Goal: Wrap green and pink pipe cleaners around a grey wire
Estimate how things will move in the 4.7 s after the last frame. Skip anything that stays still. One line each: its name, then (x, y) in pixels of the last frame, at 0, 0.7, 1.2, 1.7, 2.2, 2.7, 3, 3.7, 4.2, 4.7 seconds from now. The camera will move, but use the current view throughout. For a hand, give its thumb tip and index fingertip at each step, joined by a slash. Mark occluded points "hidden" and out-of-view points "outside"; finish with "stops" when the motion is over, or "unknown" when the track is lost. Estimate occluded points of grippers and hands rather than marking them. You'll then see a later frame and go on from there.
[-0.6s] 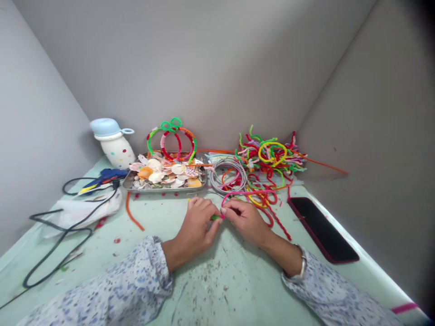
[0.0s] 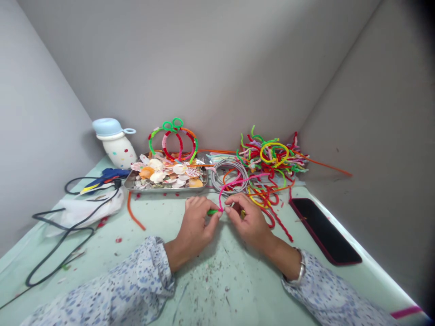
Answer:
pink pipe cleaner: (222, 192) (218, 193) (218, 194) (220, 197) (221, 200) (223, 204) (223, 209) (222, 211) (221, 208) (221, 205)
left hand: (220, 213)/(219, 215) (218, 211)/(220, 215) (219, 212)/(220, 213) (218, 212)/(220, 212) (218, 213)/(220, 213) (218, 213)/(220, 213) (218, 213)/(220, 213) (218, 213)/(220, 214) (218, 212)/(222, 208) (212, 205)/(216, 204)
right hand: (228, 208)/(226, 206) (226, 212)/(221, 208) (226, 211)/(221, 208) (226, 212)/(220, 211) (225, 212)/(220, 211) (225, 213)/(222, 212) (225, 211)/(223, 215) (225, 209)/(224, 214) (226, 207)/(223, 208) (225, 213)/(220, 207)

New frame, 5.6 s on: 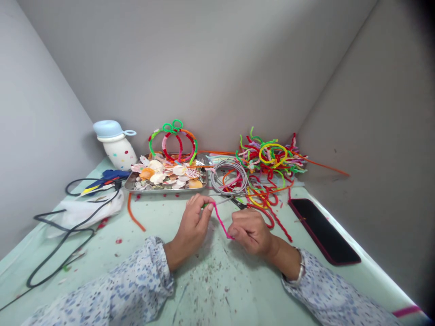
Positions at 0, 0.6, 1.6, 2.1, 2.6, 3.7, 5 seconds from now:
pink pipe cleaner: (222, 223) (220, 214) (222, 213) (224, 213) (222, 213) (227, 221) (231, 219)
grey wire wrapped in green pipe cleaner: (207, 205) (210, 207) (213, 212) (214, 213) (214, 213) stops
left hand: (211, 204)/(215, 207) (216, 208)/(219, 211) (220, 213)/(222, 214) (221, 214)/(223, 215) (219, 212)/(222, 213) (217, 208)/(221, 208) (218, 211)/(221, 212)
right hand: (230, 228)/(236, 242) (223, 219)/(222, 214) (225, 218)/(225, 223) (226, 217)/(227, 224) (225, 217)/(226, 224) (227, 215)/(220, 210) (227, 216)/(223, 213)

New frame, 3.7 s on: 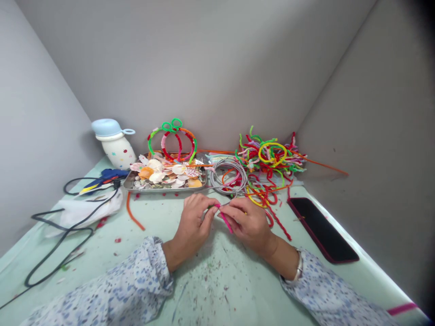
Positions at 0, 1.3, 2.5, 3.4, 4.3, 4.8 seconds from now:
pink pipe cleaner: (226, 220) (230, 218) (232, 216) (232, 217) (233, 218) (238, 228)
grey wire wrapped in green pipe cleaner: (209, 209) (211, 209) (212, 212) (211, 214) (211, 216) (212, 218)
right hand: (226, 215)/(219, 210) (227, 215)/(223, 212) (227, 215)/(224, 214) (224, 215)/(222, 216) (223, 215)/(223, 219) (222, 215)/(222, 221)

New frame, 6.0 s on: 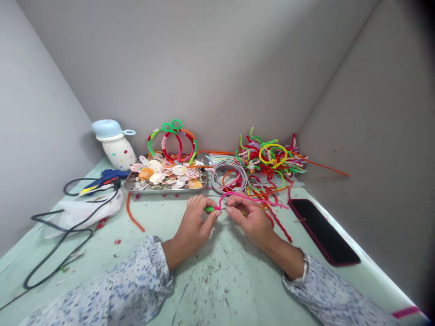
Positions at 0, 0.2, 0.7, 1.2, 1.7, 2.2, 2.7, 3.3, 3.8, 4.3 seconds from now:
pink pipe cleaner: (230, 194) (232, 194) (231, 193) (229, 192) (225, 195) (225, 203) (223, 210) stops
right hand: (227, 208)/(227, 208) (226, 210)/(226, 209) (225, 212)/(223, 211) (226, 212)/(221, 211) (224, 212)/(222, 211) (224, 212)/(221, 212) (224, 212)/(222, 215) (224, 213)/(225, 217) (225, 212)/(225, 218) (229, 207)/(227, 205)

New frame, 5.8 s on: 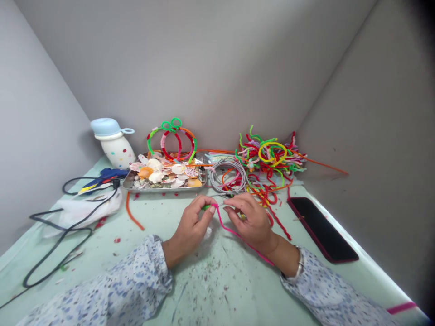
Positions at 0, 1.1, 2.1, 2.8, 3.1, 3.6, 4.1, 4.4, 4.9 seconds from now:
pink pipe cleaner: (232, 233) (230, 220) (234, 225) (240, 209) (235, 202) (233, 201) (232, 197) (230, 196) (223, 193)
grey wire wrapped in green pipe cleaner: (207, 207) (210, 210) (211, 211) (213, 210) (214, 210) (213, 212) (213, 216) (212, 215) (209, 212)
left hand: (214, 207)/(217, 210) (219, 211)/(221, 214) (219, 212)/(223, 214) (219, 213)/(221, 213) (219, 213)/(221, 214) (221, 214)/(220, 214) (221, 218)/(219, 218) (221, 216)/(218, 218) (217, 213)/(216, 215)
right hand: (230, 209)/(224, 203) (229, 212)/(224, 212) (227, 212)/(223, 210) (226, 209)/(224, 213) (225, 209)/(224, 215) (226, 207)/(226, 218) (225, 210)/(228, 220) (224, 210)/(224, 216) (226, 213)/(221, 211)

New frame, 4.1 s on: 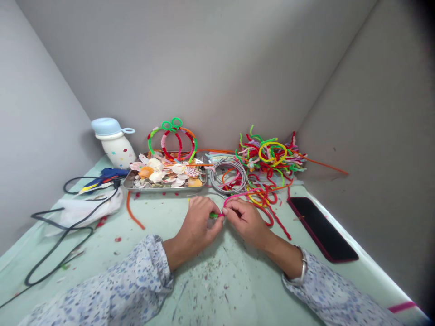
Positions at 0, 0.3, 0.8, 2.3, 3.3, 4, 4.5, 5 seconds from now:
pink pipe cleaner: (232, 197) (231, 196) (224, 193) (221, 202) (221, 208) (222, 211) (221, 209) (219, 205)
grey wire wrapped in green pipe cleaner: (213, 216) (212, 215) (209, 211) (210, 212) (210, 211) (211, 211) (210, 209) (207, 206)
left hand: (222, 217)/(219, 218) (221, 216)/(218, 217) (217, 212)/(216, 214) (219, 212)/(218, 214) (218, 211)/(218, 214) (219, 212)/(218, 214) (218, 210)/(220, 209) (214, 205)/(217, 205)
right hand: (225, 210)/(228, 219) (224, 209)/(225, 216) (226, 212)/(222, 211) (225, 213)/(220, 210) (224, 210)/(222, 212) (225, 208)/(222, 214) (227, 206)/(224, 206) (224, 211)/(219, 207)

